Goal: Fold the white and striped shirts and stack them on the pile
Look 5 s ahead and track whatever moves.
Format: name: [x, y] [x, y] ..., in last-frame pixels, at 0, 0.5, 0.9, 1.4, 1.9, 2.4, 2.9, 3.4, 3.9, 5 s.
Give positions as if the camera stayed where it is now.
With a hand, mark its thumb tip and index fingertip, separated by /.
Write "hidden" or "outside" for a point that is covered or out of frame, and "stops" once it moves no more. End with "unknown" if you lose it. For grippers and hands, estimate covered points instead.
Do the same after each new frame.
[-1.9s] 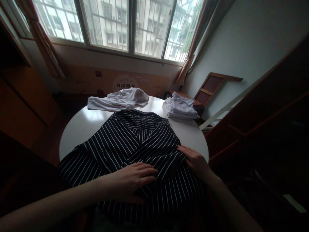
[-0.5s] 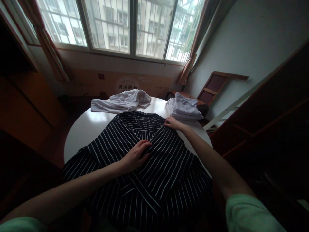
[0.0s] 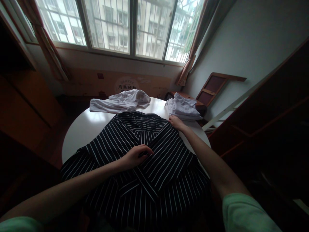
left hand: [147, 156]/[153, 154] [146, 157]/[153, 158] [148, 156]/[155, 148] [120, 119]/[116, 113] [117, 120]/[118, 118] [117, 121]/[119, 117] [120, 121]/[120, 121] [128, 130]/[124, 124] [122, 126]/[118, 120] [125, 119]/[126, 114]
right hand: [168, 121]/[168, 122] [161, 131]/[161, 126] [164, 131]/[169, 126] [174, 128]/[175, 125] [171, 127]/[169, 126] [169, 128]/[171, 124] [167, 130]/[163, 128] [158, 138]/[157, 130] [163, 133]/[164, 125] [174, 135]/[175, 129]

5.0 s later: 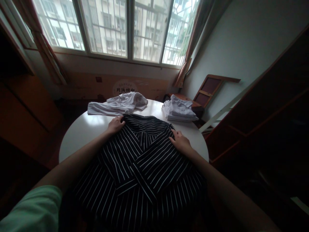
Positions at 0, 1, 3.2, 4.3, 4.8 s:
black shirt with white stripes: [139, 165] [139, 165] [124, 155] [128, 157] [133, 154]
left hand: [123, 121]/[124, 117] [143, 131]/[148, 128] [133, 119]/[132, 110] [77, 127]/[67, 129] [92, 122]/[89, 122]
right hand: [170, 136]/[172, 130] [150, 126]/[152, 131] [175, 142]/[176, 144] [181, 133]/[183, 133] unknown

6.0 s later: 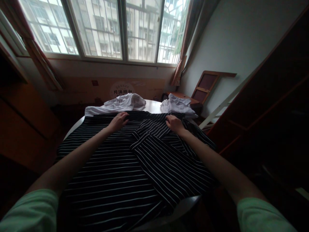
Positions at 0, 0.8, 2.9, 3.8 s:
black shirt with white stripes: [136, 158] [134, 160] [136, 140] [135, 138]
left hand: [128, 121]/[129, 116] [141, 129]/[143, 126] [62, 145]/[65, 141] [87, 135]/[83, 134]
right hand: [165, 122]/[165, 117] [156, 159]/[158, 160] [191, 141]/[191, 139] [193, 137]/[195, 138]

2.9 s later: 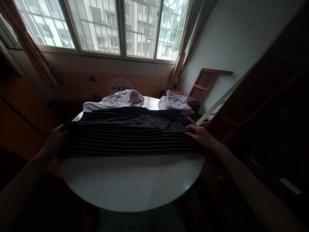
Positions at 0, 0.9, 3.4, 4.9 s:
left hand: [62, 139]/[64, 135] [86, 129]/[82, 129] [64, 142]/[62, 143] [58, 137]/[58, 137]
right hand: [186, 134]/[186, 133] [188, 132]/[190, 133] [203, 138]/[202, 141] [205, 140]/[204, 143]

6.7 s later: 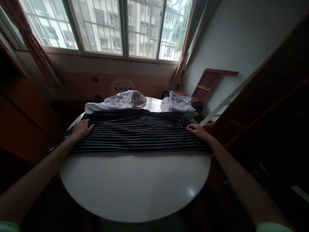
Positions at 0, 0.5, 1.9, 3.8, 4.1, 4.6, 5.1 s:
black shirt with white stripes: [138, 132] [138, 132] [137, 133] [139, 141] [139, 142] [138, 144] [138, 150]
left hand: [95, 124]/[89, 120] [123, 123]/[123, 116] unknown
right hand: [186, 128]/[186, 130] [169, 122]/[167, 118] [182, 135]/[182, 130] [174, 122]/[170, 120] [175, 123]/[174, 123] [191, 136]/[191, 136] [207, 151]/[198, 146]

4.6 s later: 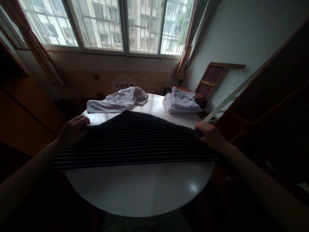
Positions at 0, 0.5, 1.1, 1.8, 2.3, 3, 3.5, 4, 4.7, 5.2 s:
black shirt with white stripes: [140, 140] [140, 146] [140, 146] [137, 147] [138, 147] [138, 147] [137, 146] [138, 146] [140, 146] [142, 147]
left hand: [89, 128]/[89, 127] [67, 148]/[72, 145] [60, 157]/[66, 155] unknown
right hand: [194, 133]/[195, 133] [212, 147]/[202, 143] [209, 144]/[201, 140] [210, 129]/[208, 130] [203, 124]/[204, 123] [200, 126]/[201, 126] [202, 124]/[203, 124] [202, 132]/[207, 130] [195, 130]/[198, 125] [149, 138]/[146, 133]

